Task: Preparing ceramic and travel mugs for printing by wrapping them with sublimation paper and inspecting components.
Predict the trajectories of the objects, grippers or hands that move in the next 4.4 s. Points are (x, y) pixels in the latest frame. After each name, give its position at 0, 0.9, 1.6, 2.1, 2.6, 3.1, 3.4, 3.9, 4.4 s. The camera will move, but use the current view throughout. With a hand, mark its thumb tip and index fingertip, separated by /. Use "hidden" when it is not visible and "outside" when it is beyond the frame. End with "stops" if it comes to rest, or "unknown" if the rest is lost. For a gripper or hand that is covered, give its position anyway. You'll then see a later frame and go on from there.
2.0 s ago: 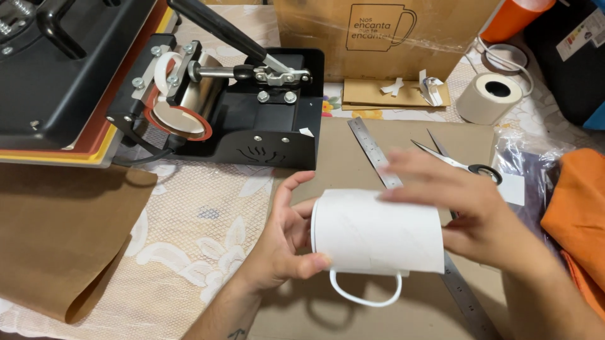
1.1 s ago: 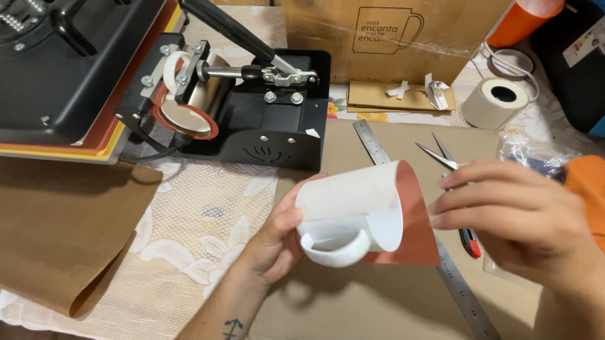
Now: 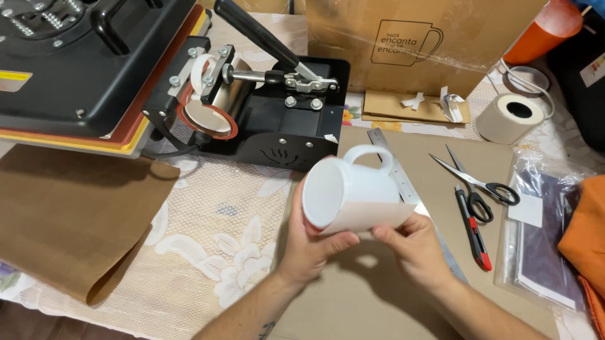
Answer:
white ceramic mug wrapped in sublimation paper: (355, 196) (352, 227) (361, 215) (363, 207) (366, 208) (361, 205) (356, 207) (344, 199) (339, 190)
left hand: (353, 241)/(320, 169) (348, 263)/(334, 186) (351, 253)/(337, 178) (354, 242)/(333, 179) (334, 211)/(332, 173) (352, 237)/(321, 161) (347, 234)/(331, 172) (318, 206)/(326, 175) (315, 196)/(317, 171)
right hand: (375, 231)/(372, 218) (377, 276)/(353, 245) (381, 237)/(382, 242) (365, 222)/(365, 216) (373, 213)/(368, 202) (372, 221)/(368, 209) (363, 243)/(362, 240) (462, 196)/(447, 175) (433, 214)/(422, 187)

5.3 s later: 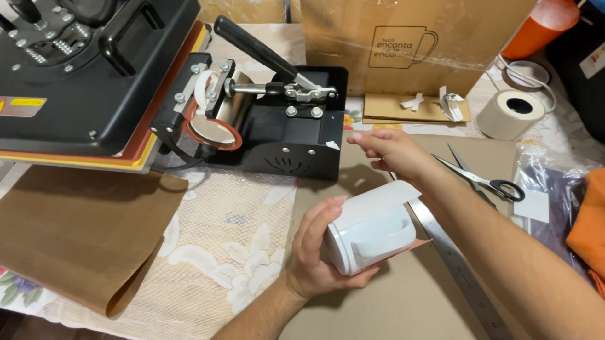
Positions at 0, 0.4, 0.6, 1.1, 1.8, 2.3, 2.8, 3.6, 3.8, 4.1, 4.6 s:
white ceramic mug wrapped in sublimation paper: (374, 229) (367, 227) (365, 226) (359, 218) (348, 207) (342, 201) (339, 200) (350, 209) (348, 208) (344, 207) (342, 205)
small piece of white tape: (333, 144) (333, 144) (331, 147) (331, 147) (341, 121) (351, 217) (342, 215) (368, 194) (354, 211) (352, 215) (350, 221)
left hand: (377, 270)/(335, 210) (372, 267)/(330, 206) (370, 264)/(328, 203) (362, 253)/(323, 190) (346, 235)/(317, 179) (345, 226)/(315, 179) (343, 225)/(313, 179) (350, 237)/(322, 182) (349, 237)/(322, 181) (352, 237)/(317, 181) (347, 233)/(318, 180)
right hand: (354, 138)/(350, 143) (333, 138)/(338, 141) (329, 138)/(339, 143) (330, 135)/(333, 139) (344, 125)/(346, 124) (361, 218)/(360, 214) (350, 218)/(351, 210) (374, 193)/(387, 198) (366, 214)/(366, 201) (361, 217)/(362, 215) (363, 215)/(368, 221)

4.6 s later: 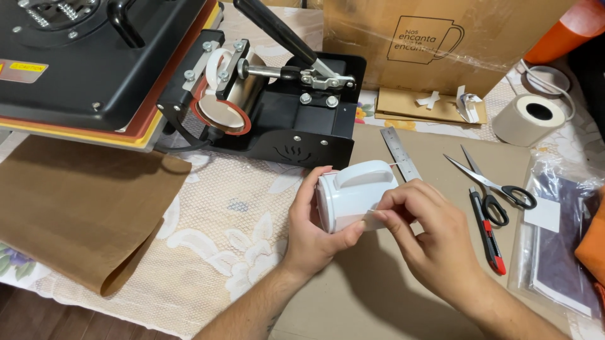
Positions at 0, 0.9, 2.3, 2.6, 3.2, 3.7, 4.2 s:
white ceramic mug wrapped in sublimation paper: (357, 197) (360, 194) (361, 195) (364, 196) (368, 201) (378, 208) (382, 212)
left hand: (361, 226)/(333, 170) (359, 219)/(335, 170) (362, 223)/(333, 170) (364, 224)/(337, 173) (370, 230)/(341, 174) (381, 251)/(342, 183) (371, 261)/(360, 235)
right hand: (380, 209)/(384, 216) (378, 215)/(383, 215) (404, 217)/(396, 213) (394, 229)/(376, 219) (384, 233)/(386, 204) (412, 249)/(429, 219) (414, 270)/(410, 231)

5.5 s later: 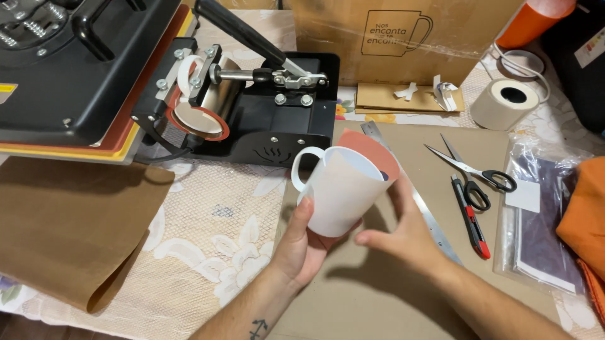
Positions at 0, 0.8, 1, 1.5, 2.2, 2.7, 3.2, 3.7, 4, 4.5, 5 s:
white ceramic mug wrapped in sublimation paper: (344, 187) (377, 194) (371, 203) (344, 189) (358, 190) (356, 205) (354, 202) (322, 184) (327, 197) (349, 190) (342, 187)
left hand: (306, 202)/(329, 177) (346, 225)/(339, 190) (342, 228)/(326, 190) (333, 219)/(332, 231) (355, 222)/(332, 230) (352, 231)/(341, 226) (335, 217)/(319, 206) (287, 186)/(309, 176) (294, 202)/(316, 179) (333, 207)/(331, 182) (344, 219)/(329, 180)
right hand: (361, 237)/(390, 160) (379, 231)/(368, 188) (377, 237)/(363, 194) (392, 205)/(375, 162) (425, 184)/(388, 158) (375, 182)/(375, 177) (440, 145)/(396, 144) (385, 205)/(344, 191) (364, 251)/(345, 201) (350, 241)/(392, 171) (353, 225)/(380, 173)

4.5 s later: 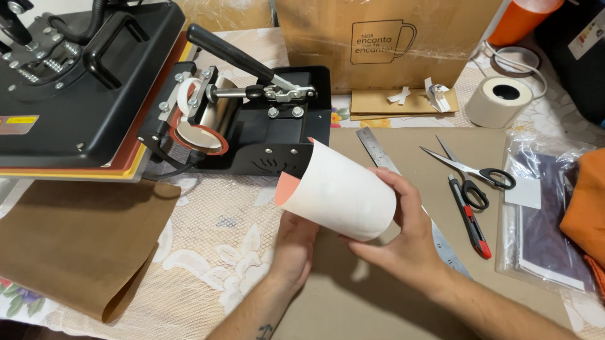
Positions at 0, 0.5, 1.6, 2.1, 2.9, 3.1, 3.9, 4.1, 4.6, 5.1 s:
white ceramic mug wrapped in sublimation paper: (340, 194) (332, 191) (336, 191) (336, 191) (332, 196) (331, 196) (340, 188) (349, 185) (352, 188) (384, 220)
left hand: (326, 212)/(324, 187) (334, 222)/(322, 186) (302, 218)/(279, 180) (315, 209)/(311, 202) (307, 205)/(306, 210) (306, 201)/(309, 200) (295, 208)/(286, 166) (326, 227)/(302, 174) (312, 204)/(316, 196) (346, 241)/(339, 229)
right hand: (343, 243)/(378, 174) (347, 228)/(366, 176) (343, 234)/(367, 177) (351, 224)/(367, 173) (356, 224)/(356, 185) (353, 219)/(352, 193) (355, 224)/(368, 177) (359, 234)/(373, 176) (384, 223)/(356, 185) outside

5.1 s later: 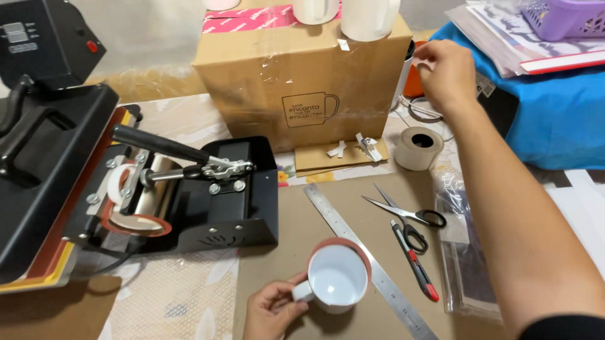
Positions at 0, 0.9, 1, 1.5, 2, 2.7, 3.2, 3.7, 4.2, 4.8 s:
white ceramic mug wrapped in sublimation paper: (337, 277) (333, 268) (332, 267) (327, 297) (327, 297) (331, 261) outside (348, 317) (336, 268) (336, 256)
white travel mug with black lid: (406, 68) (419, 55) (450, 33) (401, 267) outside (221, 285) stops
left hand: (306, 303)/(298, 292) (308, 292)/(302, 286) (303, 292)/(303, 283) outside/(267, 271) outside/(232, 320) outside/(180, 257) outside/(276, 315) outside/(277, 302) (321, 288)/(318, 277) (346, 285)/(346, 316)
right hand: (427, 61)/(420, 52) (430, 45)/(423, 55) (481, 14)/(474, 25) (507, 230)/(489, 259) outside (340, 279)/(343, 271) outside (394, 287)/(381, 266) (389, 247)/(390, 222) (388, 265)/(393, 272)

